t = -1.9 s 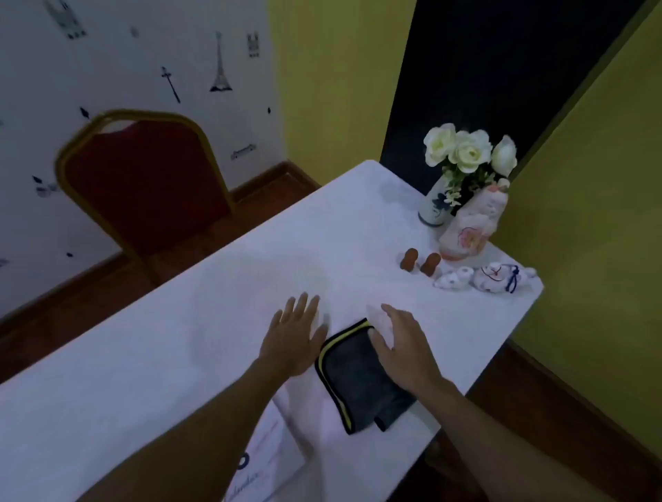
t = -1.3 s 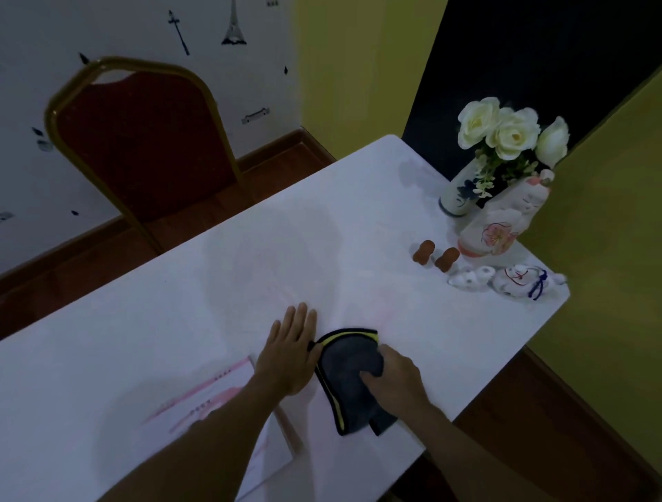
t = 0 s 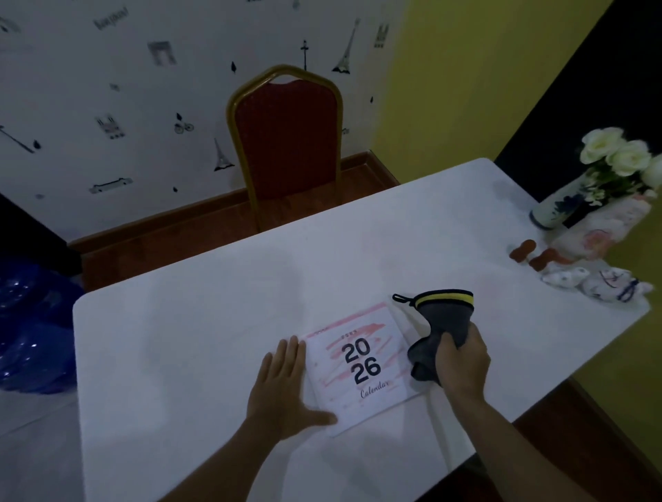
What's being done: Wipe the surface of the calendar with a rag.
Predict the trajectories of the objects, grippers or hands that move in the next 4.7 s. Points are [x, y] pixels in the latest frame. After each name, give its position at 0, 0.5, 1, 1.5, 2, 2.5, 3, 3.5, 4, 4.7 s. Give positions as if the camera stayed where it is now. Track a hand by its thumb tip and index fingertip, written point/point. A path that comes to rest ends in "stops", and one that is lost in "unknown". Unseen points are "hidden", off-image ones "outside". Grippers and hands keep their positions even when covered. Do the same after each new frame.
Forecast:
dark gray rag with yellow trim: [443, 331] [405, 333] [374, 352] [373, 361] [389, 345] [360, 341] [352, 353] [355, 358] [355, 361] [373, 353]
left hand: [339, 416]/[296, 337] [349, 408]/[319, 326] [347, 403]/[316, 327] [346, 405]/[318, 328] stops
right hand: [449, 341]/[445, 333] [387, 357]/[393, 346] [368, 371]/[376, 349] [372, 368]/[373, 352] [384, 348]/[390, 334] [357, 341]/[365, 338] [349, 353]/[358, 347] [348, 353]/[343, 336] [336, 351]/[349, 351] [370, 347]/[371, 334]

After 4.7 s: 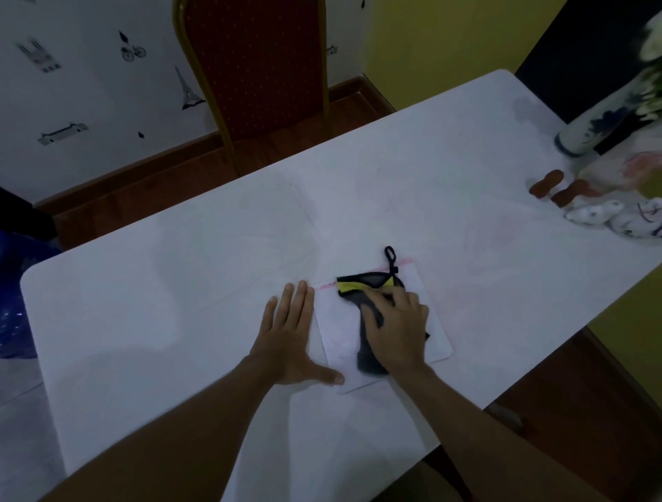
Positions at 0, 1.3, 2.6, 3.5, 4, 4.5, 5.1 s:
dark gray rag with yellow trim: [372, 316] [352, 359] [361, 339] [386, 329] [426, 318] [449, 332] [422, 299]
left hand: [343, 377]/[306, 286] [343, 385]/[307, 286] [341, 382]/[305, 286] [345, 378]/[311, 285] [355, 376]/[319, 285] stops
right hand: [369, 307]/[370, 292] [335, 358]/[358, 353] [347, 334]/[369, 331] [372, 348]/[368, 332] [412, 329]/[414, 320] [425, 341]/[428, 344] [408, 306]/[412, 310]

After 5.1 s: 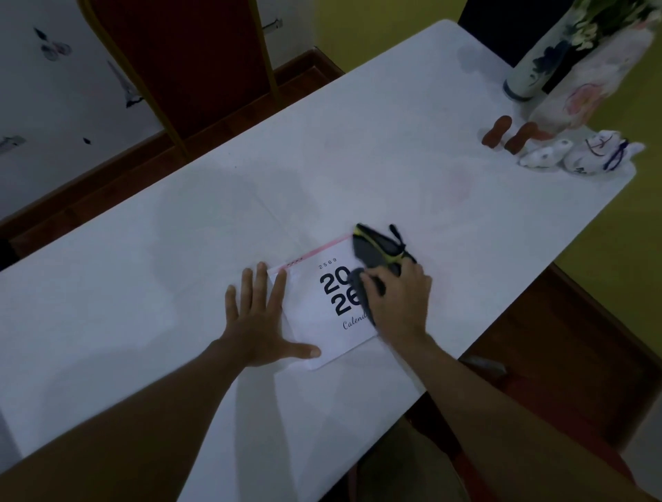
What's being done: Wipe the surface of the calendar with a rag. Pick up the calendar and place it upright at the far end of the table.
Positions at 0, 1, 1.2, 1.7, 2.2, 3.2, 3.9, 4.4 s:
dark gray rag with yellow trim: [379, 265] [361, 254] [339, 271] [315, 262] [359, 305] [433, 246] [438, 257] [438, 257]
white 2026 desk calendar: [341, 297] [341, 297] [341, 297] [341, 297] [341, 297] [341, 297] [341, 298] [337, 278]
left hand: [321, 352]/[276, 266] [319, 352]/[273, 266] [319, 350]/[264, 268] [308, 357]/[267, 266] [309, 358]/[267, 268] [304, 354]/[268, 267] [305, 322]/[268, 287] [302, 283]/[264, 276]
right hand: [368, 275]/[373, 278] [340, 270]/[347, 274] [327, 285]/[335, 289] [298, 276]/[297, 265] [348, 323]/[346, 311] [443, 274]/[432, 267] [386, 273]/[405, 251] [371, 282]/[393, 263]

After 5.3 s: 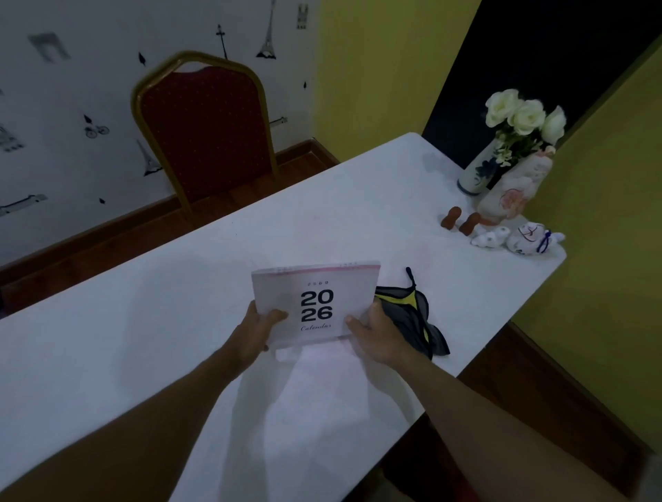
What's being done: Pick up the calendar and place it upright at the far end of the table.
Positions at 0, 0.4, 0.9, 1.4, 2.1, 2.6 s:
white 2026 desk calendar: [317, 306] [356, 222] [422, 155] [442, 169] [445, 170] [450, 169]
left hand: [289, 312]/[282, 298] [318, 193]/[326, 206] [395, 129]/[396, 143] [425, 146]/[423, 163] [420, 174]/[392, 180] [396, 295]/[395, 280]
right hand: [346, 315]/[357, 304] [383, 238]/[392, 235] [441, 172]/[450, 173] [457, 188]/[455, 197] [468, 182]/[469, 186] [413, 290]/[418, 284]

